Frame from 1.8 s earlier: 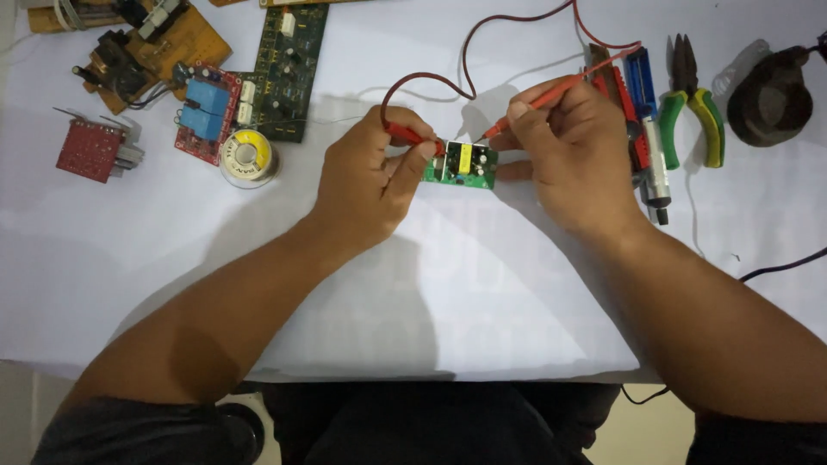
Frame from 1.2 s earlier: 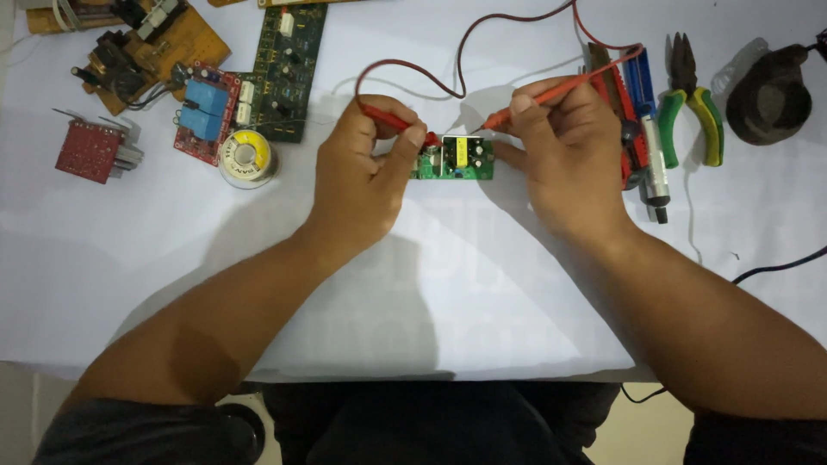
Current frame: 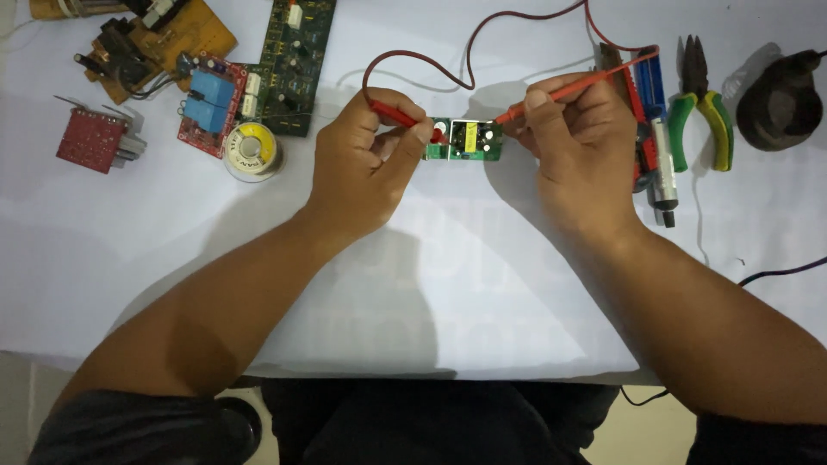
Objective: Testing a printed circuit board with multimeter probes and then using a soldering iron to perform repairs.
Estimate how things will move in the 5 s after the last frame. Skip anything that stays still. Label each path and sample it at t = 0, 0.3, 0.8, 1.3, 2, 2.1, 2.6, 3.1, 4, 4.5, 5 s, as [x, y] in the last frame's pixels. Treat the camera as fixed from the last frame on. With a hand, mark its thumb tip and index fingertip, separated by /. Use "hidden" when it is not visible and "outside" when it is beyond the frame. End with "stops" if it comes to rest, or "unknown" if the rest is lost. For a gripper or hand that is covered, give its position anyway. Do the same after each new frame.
small green circuit board with yellow transformer: [463, 139] [463, 139] [466, 160] stops
red multimeter probe with dark lead: [399, 116] [400, 116] [410, 121] [450, 152] [439, 139] [438, 139] [448, 144] [448, 144] [447, 140] [445, 140] [437, 137]
red multimeter probe with bright red lead: [549, 97] [550, 97] [535, 106] [506, 111] [500, 109] [502, 108] [495, 113] [497, 108] [494, 108] [492, 108] [502, 106]
left hand: [424, 127]/[421, 119] [426, 127]/[421, 119] [430, 130]/[426, 121] [453, 148]/[456, 150] [446, 143]/[444, 146] stops
right hand: [536, 93]/[527, 98] [535, 90]/[527, 97] [515, 104]/[515, 113] [479, 122]/[486, 120] [475, 123]/[482, 123] [478, 122]/[485, 122] [471, 128]/[474, 128] [473, 123]/[480, 128] [468, 125]/[473, 128] [468, 125]/[473, 129] [476, 121]/[484, 121]

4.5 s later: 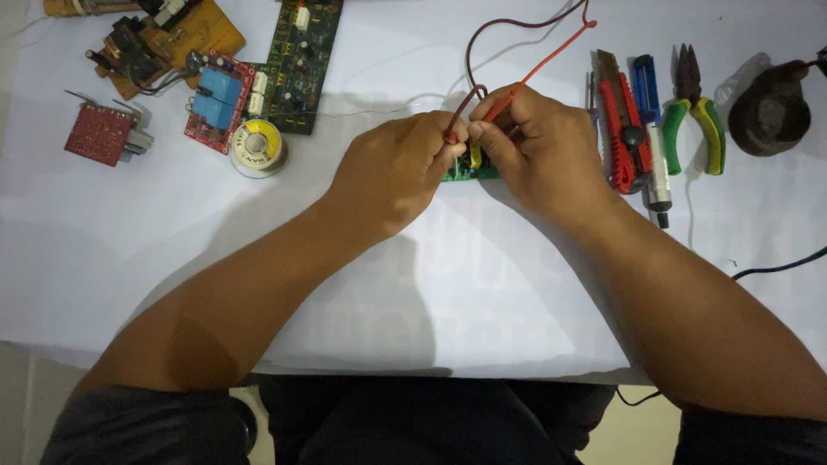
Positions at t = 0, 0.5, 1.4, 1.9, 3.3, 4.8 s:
red multimeter probe with dark lead: [451, 137] [442, 134] [448, 133] [445, 130] [445, 126] [426, 109]
red multimeter probe with bright red lead: [498, 106] [507, 104] [497, 111] [497, 115] [498, 116] [541, 87]
left hand: [454, 142]/[449, 142] [449, 144]/[449, 138] [451, 142]/[453, 135] [451, 138]/[449, 138] [460, 140]/[449, 134] [440, 119]/[442, 114]
right hand: [474, 122]/[478, 126] [481, 118]/[489, 119] [472, 126]/[479, 131] [471, 130]/[475, 135] [469, 134]/[475, 127] [527, 80]/[528, 90]

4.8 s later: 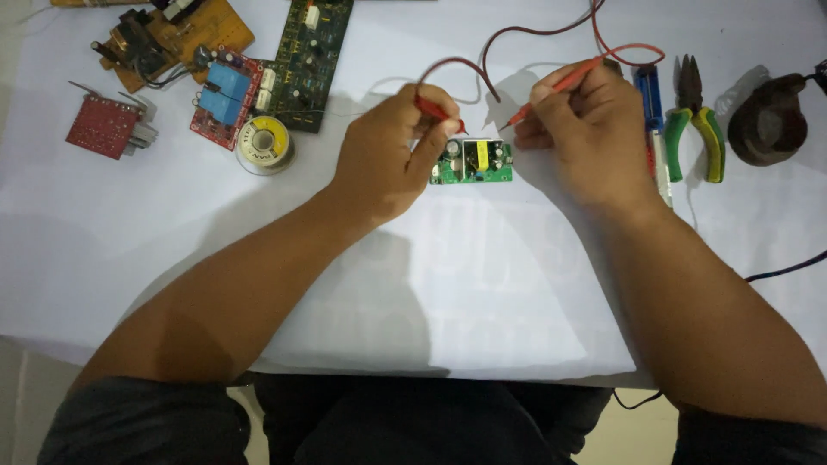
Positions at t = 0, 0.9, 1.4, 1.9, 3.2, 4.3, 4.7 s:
red multimeter probe with dark lead: [437, 111] [505, 68] [506, 34] [493, 60] stops
red multimeter probe with bright red lead: [549, 93] [519, 74] [516, 34] [505, 55] stops
left hand: [450, 121]/[452, 116] [466, 109]/[483, 60] [448, 175]/[460, 104] [458, 198]/[463, 120] [456, 198]/[465, 152] [457, 188]/[472, 141] [459, 192]/[468, 145]
right hand: [536, 85]/[536, 96] [497, 103]/[494, 120] [499, 44]/[499, 52] [559, 14]/[558, 36] [502, 200]/[495, 156] [499, 170]/[496, 144] [504, 193]/[500, 144]

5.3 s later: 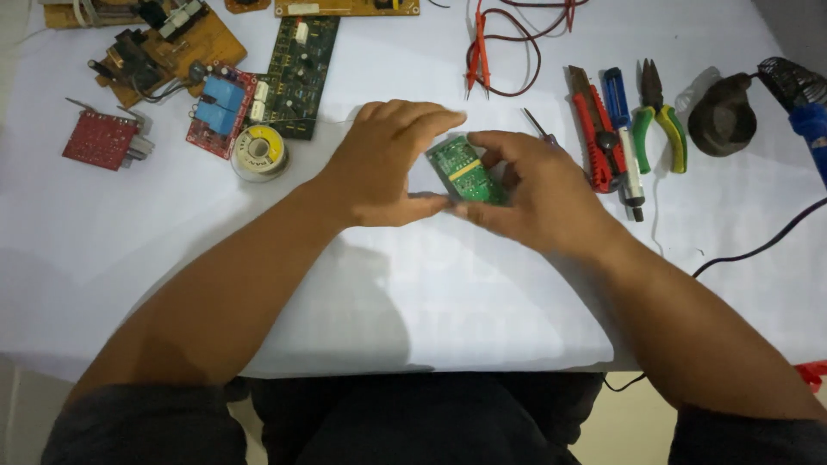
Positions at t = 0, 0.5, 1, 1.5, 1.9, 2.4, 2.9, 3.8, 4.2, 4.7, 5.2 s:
small green circuit board with yellow transformer: [467, 172] [460, 167] [460, 157] stops
blue-handled soldering iron: [809, 120] [809, 120] [809, 120] [809, 120] [809, 120] [809, 120] [809, 120] [555, 56] [565, 83] [553, 107] [567, 113]
left hand: [442, 203]/[463, 121] [441, 193]/[456, 124] [436, 178]/[448, 133] [437, 182]/[448, 136] [434, 182]/[445, 126] [442, 189]/[450, 125] [437, 194]/[449, 125] [360, 119]/[360, 125] [398, 134]/[394, 135] [411, 134]/[396, 143] [423, 140]/[407, 147]
right hand: [466, 210]/[472, 144] [486, 183]/[470, 144] [478, 180]/[474, 133] [483, 182]/[484, 132] [486, 185]/[486, 127] [668, 130]/[681, 120] [823, 195]/[776, 169] [570, 49]/[575, 42] [581, 76]/[588, 74] [554, 88]/[568, 96] [575, 94]/[590, 102]

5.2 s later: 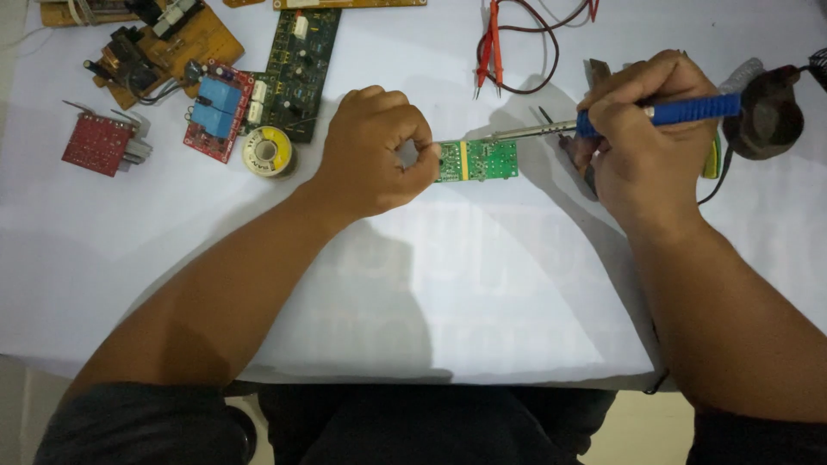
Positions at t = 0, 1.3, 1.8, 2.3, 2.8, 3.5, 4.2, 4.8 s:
blue-handled soldering iron: [591, 123] [564, 133] [567, 133] [562, 134] [561, 135] [561, 139] [561, 138] [567, 135]
right hand: [600, 101]/[618, 111] [562, 113]/[577, 124] [569, 117]/[585, 123] [563, 118]/[580, 125] [562, 116]/[579, 123] [564, 124]/[580, 128] [562, 122]/[577, 129] [574, 122]/[590, 127]

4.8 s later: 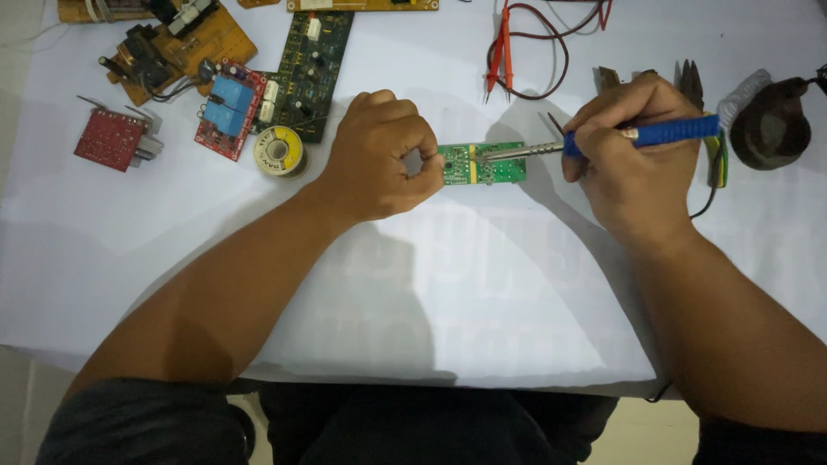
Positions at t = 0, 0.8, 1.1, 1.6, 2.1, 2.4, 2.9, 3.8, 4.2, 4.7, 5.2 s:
left hand: [433, 158]/[420, 164] [418, 154]/[426, 158] [420, 160]/[427, 169] [423, 163]/[430, 173] [422, 163]/[429, 173] [423, 164]/[430, 172] [423, 166]/[430, 172] [416, 147]/[417, 156] [417, 152]/[422, 160] [419, 152]/[421, 158] [427, 153]/[427, 160]
right hand: [584, 129]/[600, 135] [584, 126]/[602, 132] [580, 128]/[596, 133] [576, 133]/[595, 137] [575, 133]/[590, 139] [578, 133]/[593, 139] [571, 135]/[587, 139] [567, 128]/[584, 136] [563, 125]/[579, 133] [563, 125]/[579, 133] [602, 118]/[617, 125]

